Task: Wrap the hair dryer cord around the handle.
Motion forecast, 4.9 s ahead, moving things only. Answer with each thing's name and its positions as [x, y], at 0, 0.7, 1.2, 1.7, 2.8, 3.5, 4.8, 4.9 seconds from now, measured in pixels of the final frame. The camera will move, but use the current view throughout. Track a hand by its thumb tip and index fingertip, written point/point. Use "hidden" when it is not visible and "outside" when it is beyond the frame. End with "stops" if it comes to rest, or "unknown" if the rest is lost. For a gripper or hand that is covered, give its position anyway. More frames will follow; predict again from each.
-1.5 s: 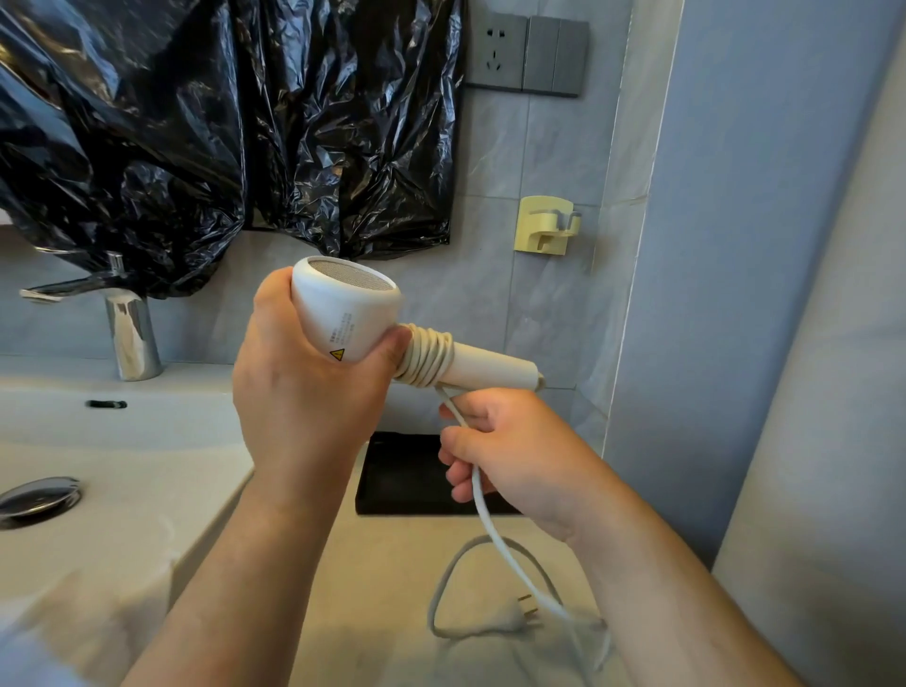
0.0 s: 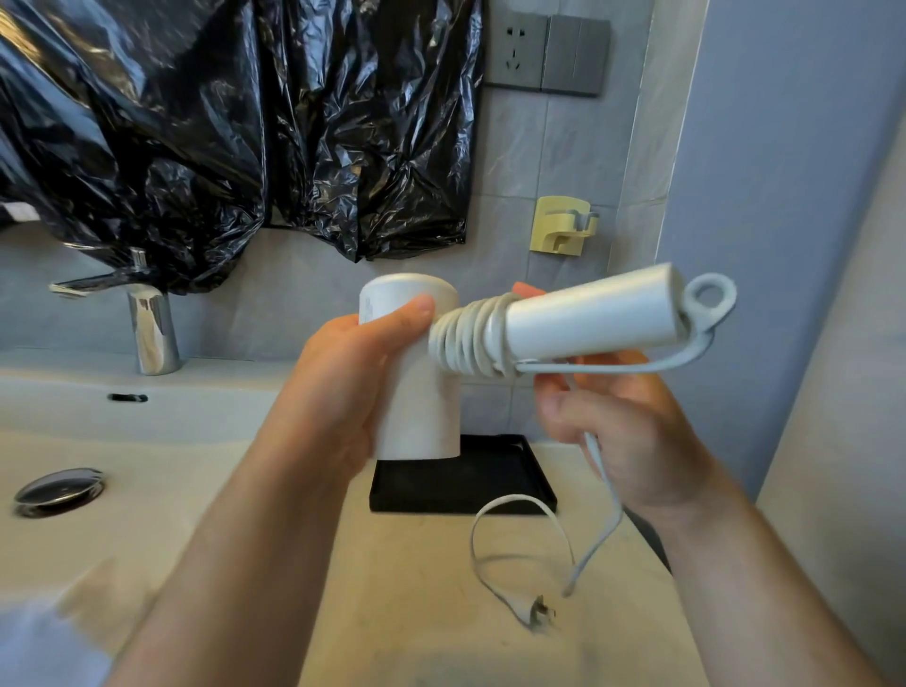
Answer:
white hair dryer with cord: [474, 340] [480, 355] [446, 358] [437, 384] [452, 407] [437, 348] [466, 420] [463, 406]
left hand: [434, 316]/[444, 336] [450, 330]/[428, 351] [435, 326]/[354, 304] [436, 350]/[380, 304] [440, 356]/[410, 299] [407, 308]/[348, 297] [439, 371]/[418, 327] [431, 361]/[414, 325]
right hand: [523, 396]/[507, 306] [503, 361]/[503, 353] [484, 385]/[509, 440] [494, 394]/[489, 406] [523, 395]/[508, 426] [482, 391]/[465, 420] [549, 413]/[533, 411] [558, 400]/[537, 397]

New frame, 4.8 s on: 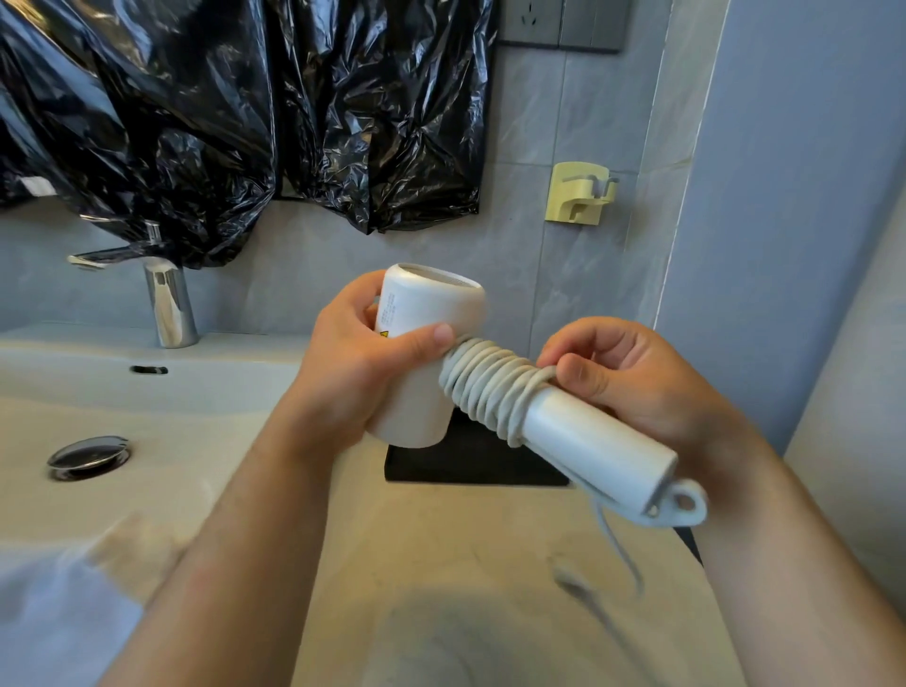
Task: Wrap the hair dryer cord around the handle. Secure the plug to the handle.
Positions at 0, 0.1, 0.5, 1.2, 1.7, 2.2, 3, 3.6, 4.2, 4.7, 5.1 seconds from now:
white hair dryer with cord: [481, 382] [478, 368] [470, 328] [496, 340] [534, 477] [508, 583] [514, 606] [508, 625] [515, 640] [521, 655] [519, 637]
left hand: [453, 333]/[432, 292] [445, 324]/[428, 291] [430, 302]/[407, 309] [462, 328]/[412, 343] [517, 445]/[516, 389] [504, 529]/[512, 496] [516, 541]/[532, 519] [516, 538]/[537, 543] [543, 551]/[531, 554] [542, 560]/[553, 555] [521, 563]/[560, 565]
right hand: [567, 371]/[550, 371] [576, 359]/[555, 356] [529, 364]/[511, 302] [562, 309]/[548, 336] [552, 402]/[561, 446] [513, 506]/[509, 521] [584, 547]/[602, 566] [565, 503]/[557, 524] [487, 535]/[532, 462] [516, 446]/[493, 465] [480, 421]/[489, 413]

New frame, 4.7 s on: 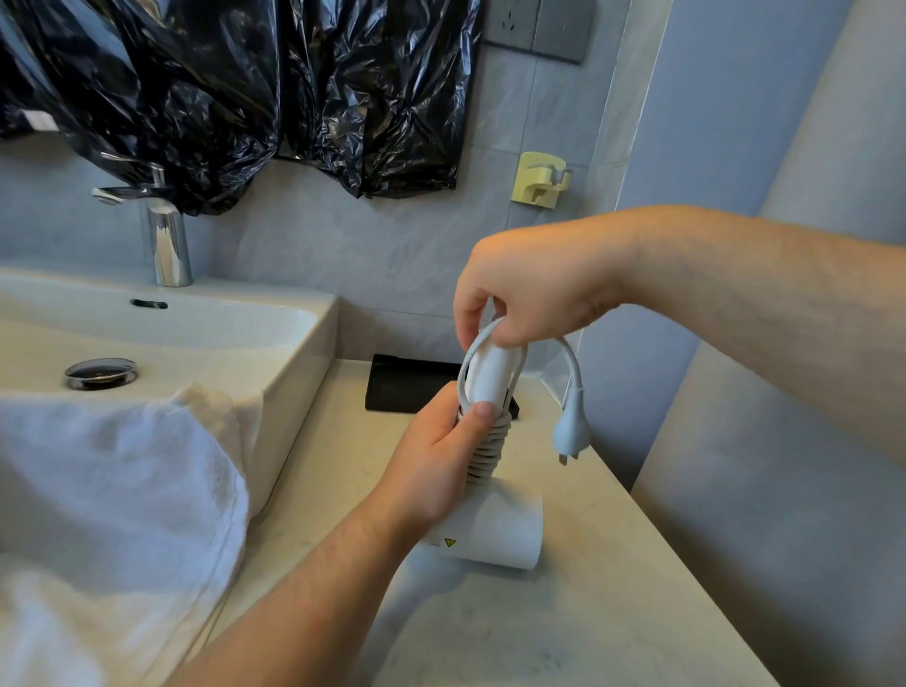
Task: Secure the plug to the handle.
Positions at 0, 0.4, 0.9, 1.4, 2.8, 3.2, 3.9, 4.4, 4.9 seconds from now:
white hair dryer with cord: [481, 465] [480, 466] [481, 465] [482, 464] [485, 464] [489, 465] [491, 466] [490, 467] [500, 471]
left hand: [498, 405]/[504, 415] [485, 411]/[509, 414] [490, 407]/[504, 391] [489, 410]/[496, 419] [496, 407]/[500, 409] [505, 410]/[506, 405] [507, 414]/[511, 395] [507, 409]/[507, 414] [517, 407]/[522, 395]
right hand: [485, 336]/[470, 349] [458, 335]/[464, 328] [513, 382]/[529, 387] [594, 464]/[565, 427] [518, 399]/[551, 394] [519, 397]/[548, 385] [522, 396]/[520, 382] [524, 390]/[525, 399] [530, 386]/[527, 391]

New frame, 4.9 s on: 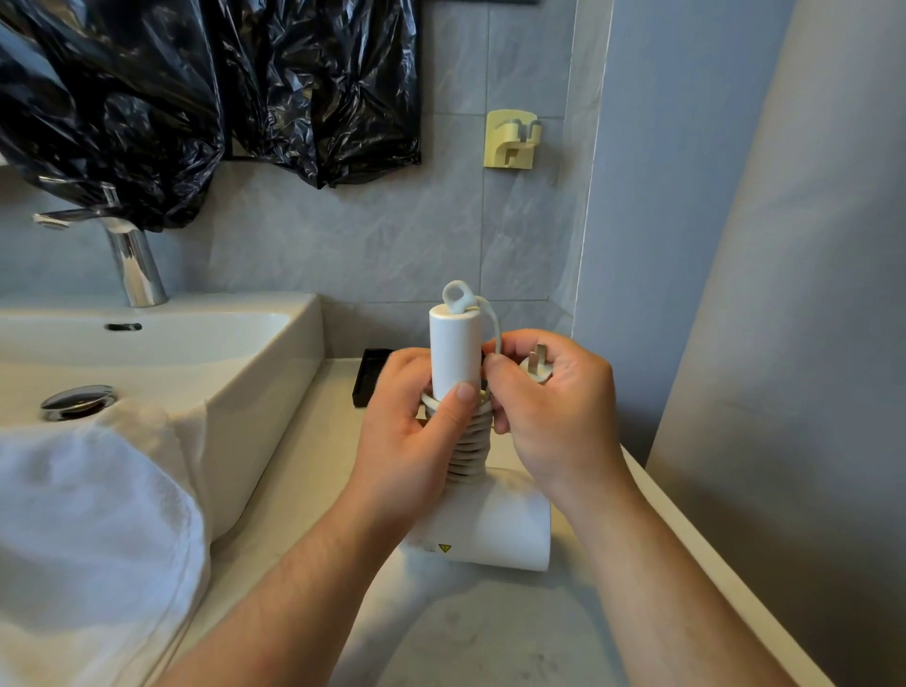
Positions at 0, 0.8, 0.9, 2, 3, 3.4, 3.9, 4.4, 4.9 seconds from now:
left hand: [473, 383]/[485, 369] [481, 394]/[492, 370] [479, 390]/[494, 374] [481, 389]/[489, 390] [482, 393]/[494, 388] [484, 391]/[493, 388] [494, 379]/[503, 384] [489, 372]/[490, 364] [494, 375]/[492, 371]
right hand: [491, 358]/[487, 364] [483, 379]/[476, 378] [483, 378]/[477, 376] [507, 368]/[510, 360] [504, 380]/[511, 366] [504, 379]/[511, 372] [508, 379]/[520, 374] stops

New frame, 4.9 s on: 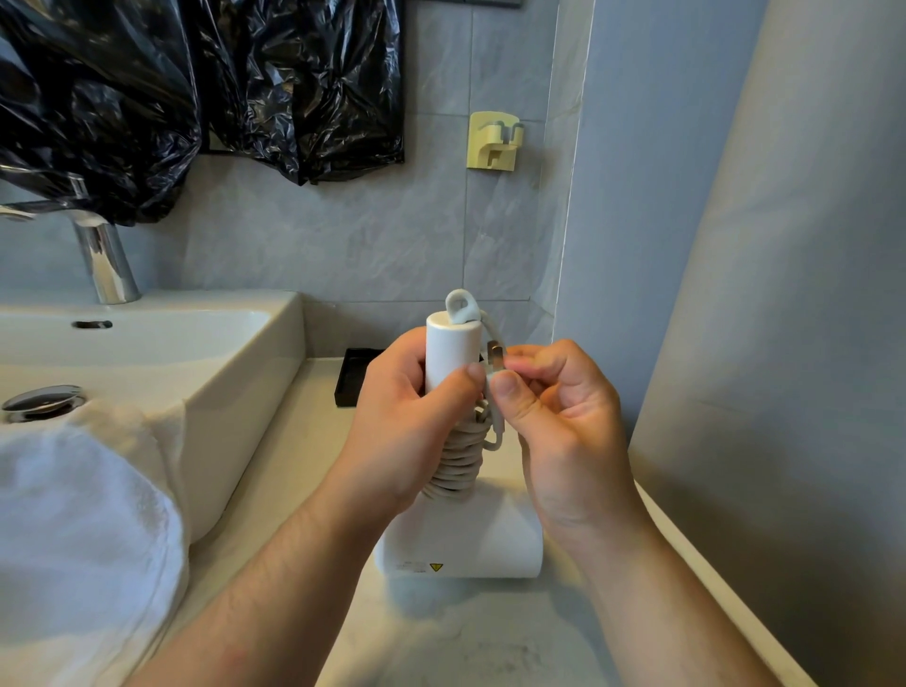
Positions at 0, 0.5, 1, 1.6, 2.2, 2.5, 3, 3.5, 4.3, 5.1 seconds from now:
white hair dryer with cord: [454, 469] [456, 475] [462, 478] [466, 467] [451, 478] [459, 482] [466, 476] [475, 486] [462, 472] [464, 477]
left hand: [480, 373]/[478, 370] [475, 370]/[485, 366] [487, 379]/[486, 370] [462, 389]/[472, 384] [448, 382]/[470, 389] [452, 406]/[456, 392] [475, 394]/[484, 368] [478, 386]/[493, 375] [472, 390]/[443, 398] [426, 348]/[457, 365]
right hand: [490, 381]/[504, 376] [487, 384]/[486, 356] [486, 421]/[493, 377] [513, 396]/[494, 381] [461, 406]/[479, 362] [502, 378]/[504, 366] [489, 379]/[492, 393] [500, 374]/[491, 388] [506, 376]/[505, 385] [495, 374]/[492, 378]

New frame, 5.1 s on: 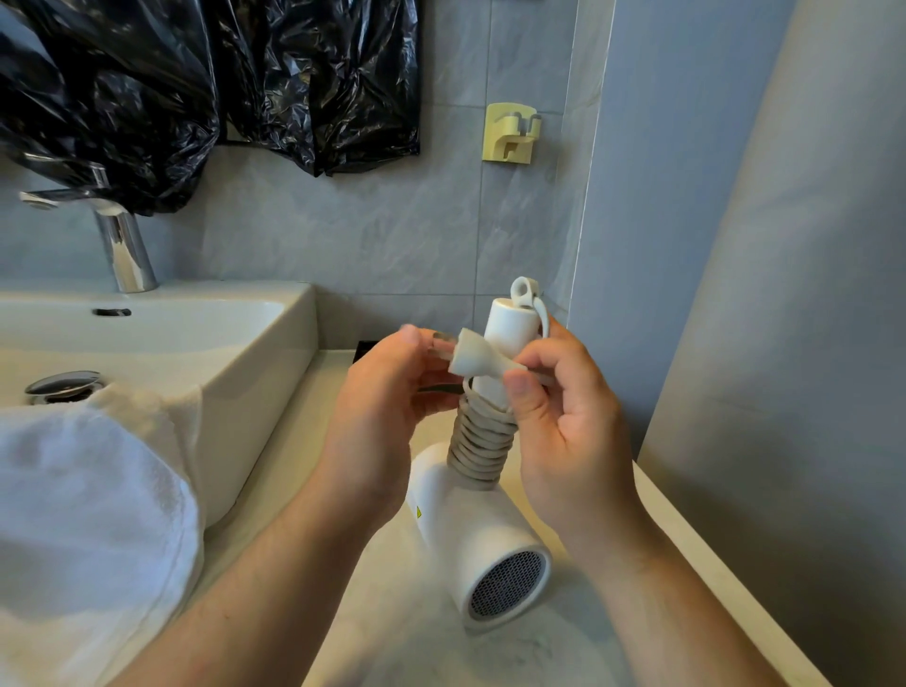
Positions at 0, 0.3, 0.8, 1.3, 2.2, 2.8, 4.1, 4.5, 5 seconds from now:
left hand: [442, 337]/[473, 355] [489, 349]/[473, 365] [460, 371]/[457, 374] [473, 383]/[480, 379] [473, 376]/[478, 368] [457, 365]/[468, 362] [470, 380]/[495, 366] [495, 414]/[492, 389] [474, 446]/[491, 441]
right hand: [512, 364]/[508, 368] [521, 368]/[520, 384] [529, 370]/[531, 352] [510, 368]/[530, 378] [508, 380]/[511, 363] [499, 380]/[498, 362] [507, 377]/[499, 389] [526, 365]/[558, 356] [558, 354]/[568, 326]

